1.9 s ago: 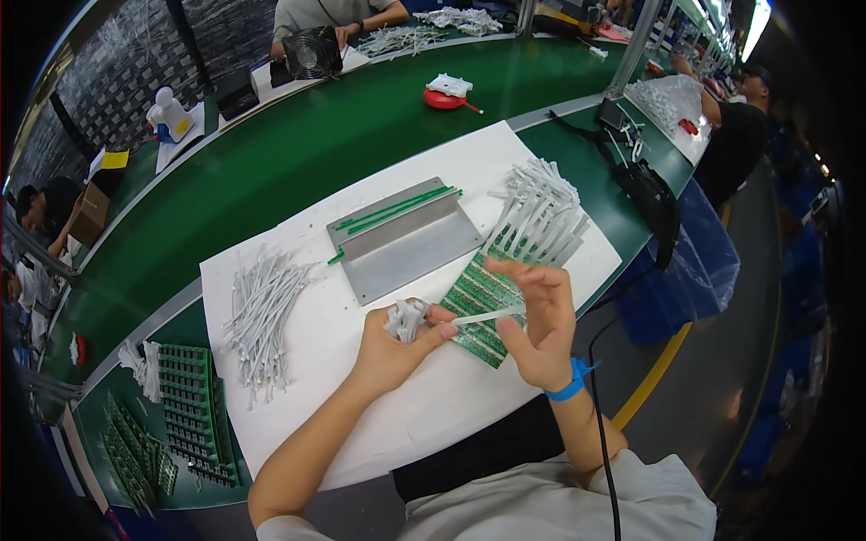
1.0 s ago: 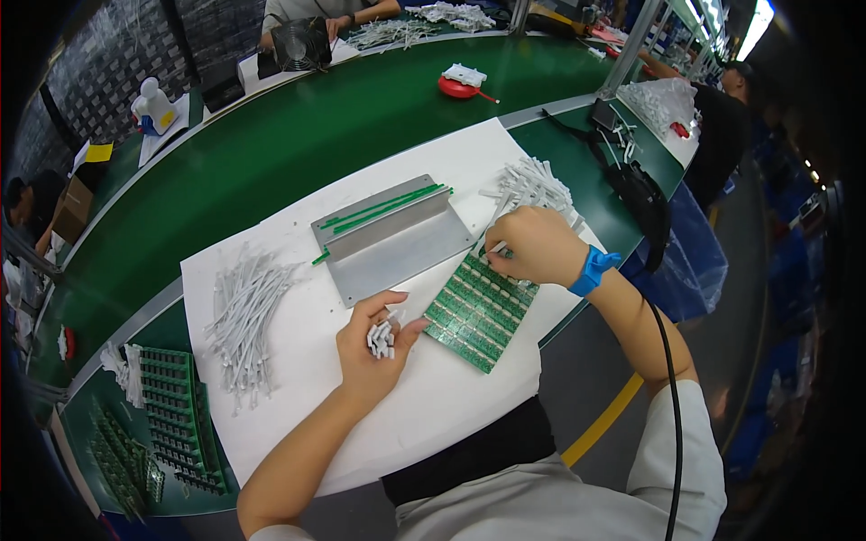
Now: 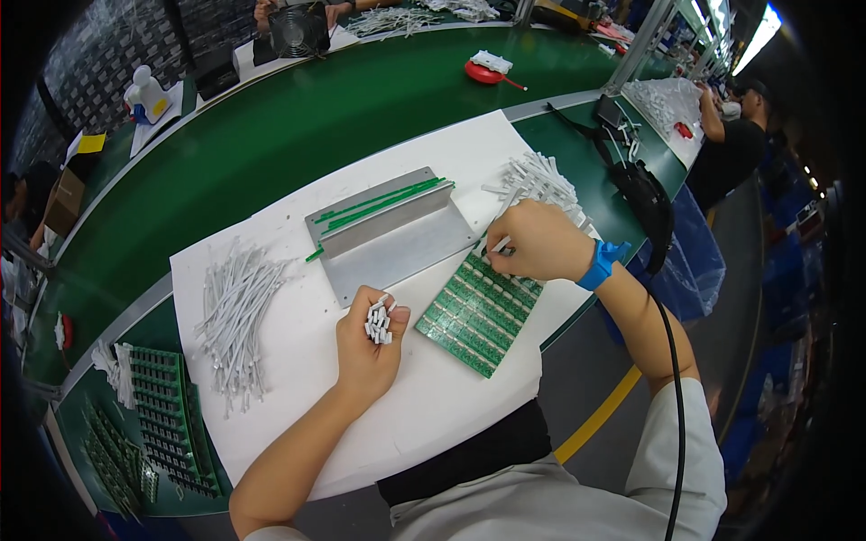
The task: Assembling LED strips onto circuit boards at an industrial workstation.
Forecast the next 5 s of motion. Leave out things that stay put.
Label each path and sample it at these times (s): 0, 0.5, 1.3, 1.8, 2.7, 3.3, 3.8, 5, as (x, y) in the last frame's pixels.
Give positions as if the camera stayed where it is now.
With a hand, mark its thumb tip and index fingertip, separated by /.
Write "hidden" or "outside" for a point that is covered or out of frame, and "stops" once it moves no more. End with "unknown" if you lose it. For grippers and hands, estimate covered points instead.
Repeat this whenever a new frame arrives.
bundle of white ribbon cables: (379, 322) (380, 320) (425, 328) (474, 305) (475, 303) (439, 341) (416, 326) (416, 313)
green circuit board panel: (478, 314) (478, 314) (478, 314) (499, 320) (497, 322) (493, 305) stops
white ribbon cable: hidden hidden hidden hidden hidden (449, 311) (488, 306) (478, 306)
left hand: (407, 306)/(389, 312) (404, 304)/(389, 311) (444, 310)/(423, 313) (473, 298)/(468, 289) (467, 299)/(471, 289) (428, 283)/(468, 333) (420, 276)/(444, 315) (471, 318)/(465, 300)
right hand: (500, 258)/(498, 252) (498, 258)/(495, 251) (501, 297)/(513, 273) (498, 313)/(510, 282) (496, 319)/(507, 280) (456, 334)/(459, 300) (521, 281)/(522, 274) (487, 316)/(475, 300)

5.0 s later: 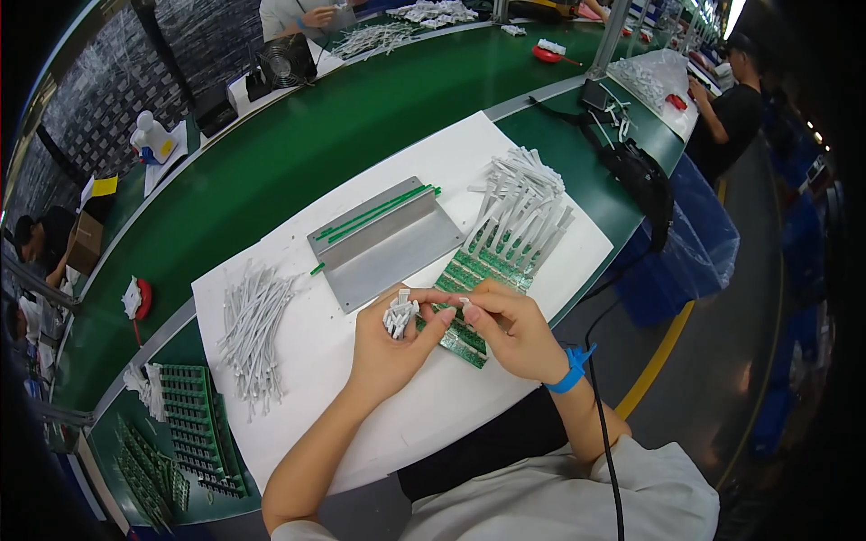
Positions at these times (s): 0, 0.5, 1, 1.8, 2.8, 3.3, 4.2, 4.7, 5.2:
bundle of white ribbon cables: (401, 315) (401, 328) (391, 331) (399, 333) (405, 318) (407, 326) (413, 326) (418, 340) (201, 260)
red and white round device: (137, 299) (137, 299) (137, 299) (137, 299) (137, 299) (137, 299) (137, 299) (137, 299) (217, 233)
white ribbon cable: (457, 304) (501, 286) (493, 247) (488, 243) hidden hidden hidden hidden hidden
white ribbon cable: hidden hidden hidden hidden hidden (451, 319) (463, 322) (508, 259) (503, 257)
left hand: (450, 316)/(446, 300) (432, 318)/(430, 308) (414, 313)/(404, 334) (423, 317)/(407, 335) (410, 307)/(428, 326) (420, 311)/(439, 324) (443, 325)/(441, 325) (431, 328)/(425, 322) (231, 258)/(181, 247)
right hand: (467, 313)/(455, 300) (491, 290)/(490, 287) (500, 259)/(502, 253) (496, 259)/(493, 244) (468, 318)/(467, 285) (476, 300)/(479, 290) (469, 330)/(465, 318) (509, 266)/(508, 262) (507, 265)/(506, 261)

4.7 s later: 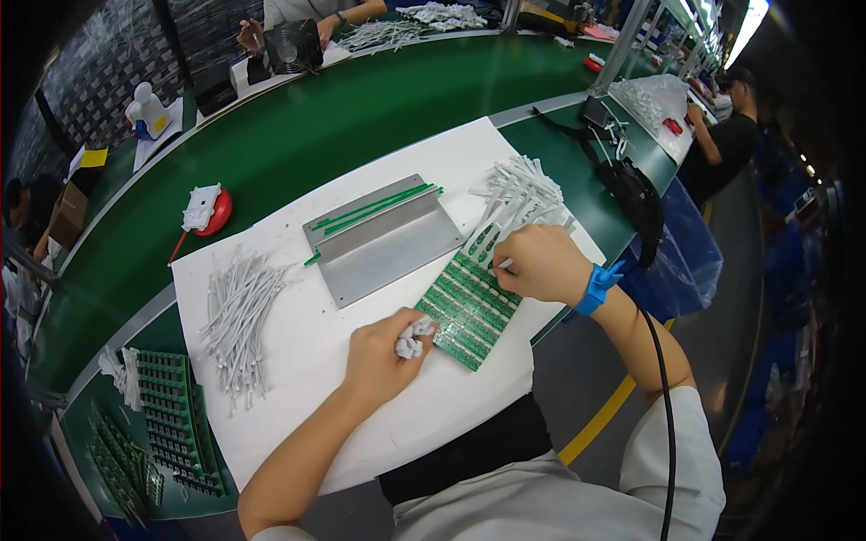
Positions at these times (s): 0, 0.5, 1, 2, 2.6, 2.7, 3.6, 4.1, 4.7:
bundle of white ribbon cables: (413, 339) (188, 242) (169, 226) (472, 314) (473, 318) (473, 316) (413, 300) (383, 311) (403, 325)
red and white round device: (207, 210) (210, 213) (202, 198) (344, 126) stops
white ribbon cable: hidden hidden hidden hidden hidden hidden (455, 322) (523, 268) (512, 273)
left hand: (427, 327)/(420, 322) (220, 242)/(169, 226) (187, 219)/(158, 213) (457, 318)/(464, 302) (458, 321)/(464, 303) (459, 318)/(465, 301) (429, 283)/(432, 310) (409, 297)/(392, 293) (431, 310)/(404, 312)
right hand: (505, 271)/(504, 267) (504, 270)/(502, 266) (498, 270)/(497, 264) (496, 314)/(511, 300) (490, 323)/(506, 297) (490, 322)/(506, 296) (468, 315)/(470, 310) (512, 269)/(513, 267) (520, 276)/(521, 273)

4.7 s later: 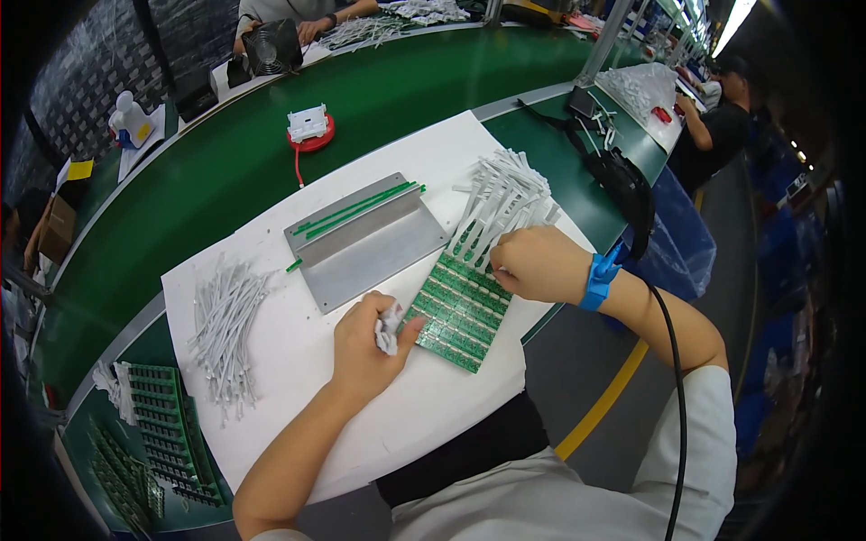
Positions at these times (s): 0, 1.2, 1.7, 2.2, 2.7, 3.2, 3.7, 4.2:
bundle of white ribbon cables: (388, 330) (412, 355) (414, 340) (391, 333) (429, 369) (435, 377) stops
white ribbon cable: hidden hidden (440, 329) (491, 314) (521, 274) (515, 280) (508, 270) (506, 267)
left hand: (417, 313)/(389, 316) (436, 357)/(420, 342) (431, 324)/(437, 338) (414, 323)/(408, 323) (423, 373)/(421, 360) (420, 387)/(426, 367) stops
right hand: (509, 274)/(509, 270) (501, 276)/(500, 270) (447, 345)/(448, 313) (488, 299)/(487, 295) (516, 278)/(513, 272) (516, 286)/(519, 282) (513, 280)/(520, 278) (515, 278)/(512, 266)

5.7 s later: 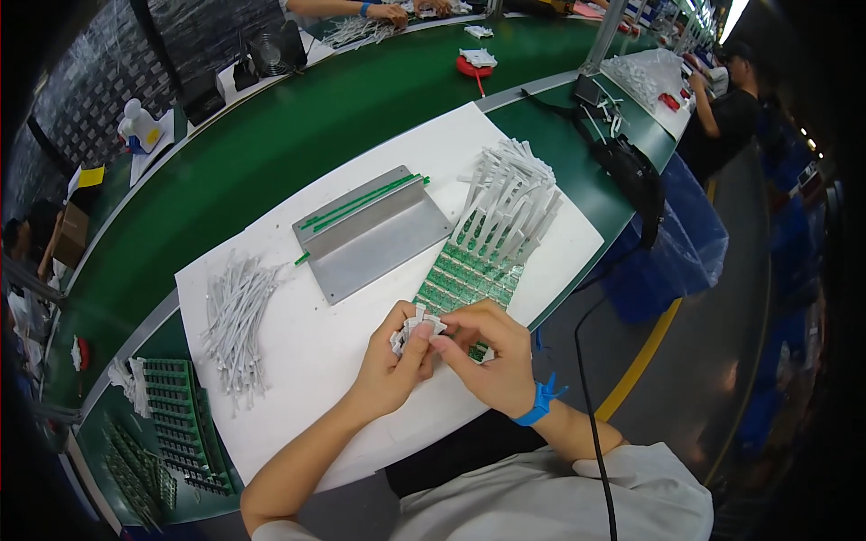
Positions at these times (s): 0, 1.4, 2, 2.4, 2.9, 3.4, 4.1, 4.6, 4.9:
bundle of white ribbon cables: (414, 331) (405, 332) (395, 343) (366, 320) (359, 316) (355, 313) (376, 313) stops
white ribbon cable: (437, 326) (451, 334) (541, 280) (534, 273) (528, 269) (530, 262) hidden hidden hidden
left hand: (427, 324)/(430, 332) (444, 342)/(435, 333) (416, 333)/(402, 334) (389, 305)/(380, 316) (381, 303)/(375, 316) (374, 300)/(373, 312) (391, 302)/(409, 319) (391, 298)/(407, 300) (403, 302)/(413, 307)
right hand: (441, 346)/(446, 318) (457, 338)/(450, 320) (537, 278)/(535, 274) (531, 277)/(529, 271) (530, 274)/(528, 269) (524, 275)/(522, 269) (416, 312)/(419, 288) (425, 286)/(421, 279) (414, 298)/(411, 286)

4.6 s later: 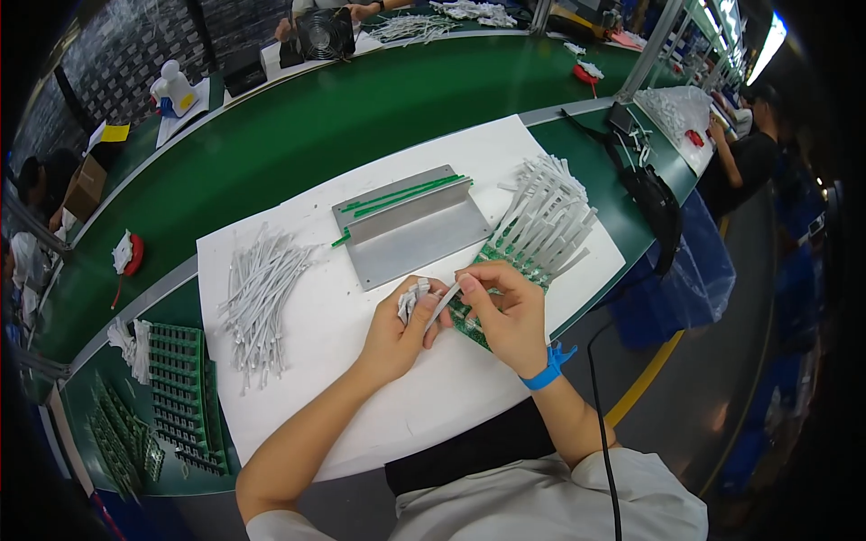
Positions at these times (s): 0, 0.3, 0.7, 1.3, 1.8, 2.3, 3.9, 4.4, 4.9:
bundle of white ribbon cables: (413, 300) (410, 303) (416, 305) (411, 295) (431, 320) (449, 326) (456, 336) stops
white ribbon cable: (442, 303) (443, 284) (447, 281) (518, 229) (507, 258) (504, 245) stops
left hand: (430, 291)/(441, 295) (441, 296)/(448, 303) (448, 302)/(449, 301) (432, 292)/(443, 289) (456, 323)/(434, 327) (461, 331)/(448, 316) (455, 342)/(452, 323) (455, 342)/(452, 323) (442, 347)/(454, 320)
right hand: (465, 282)/(461, 275) (452, 293)/(449, 281) (452, 289)/(452, 270) (521, 231)/(518, 215) (498, 264)/(498, 262) (501, 254)/(499, 248) (496, 256)/(499, 248) stops

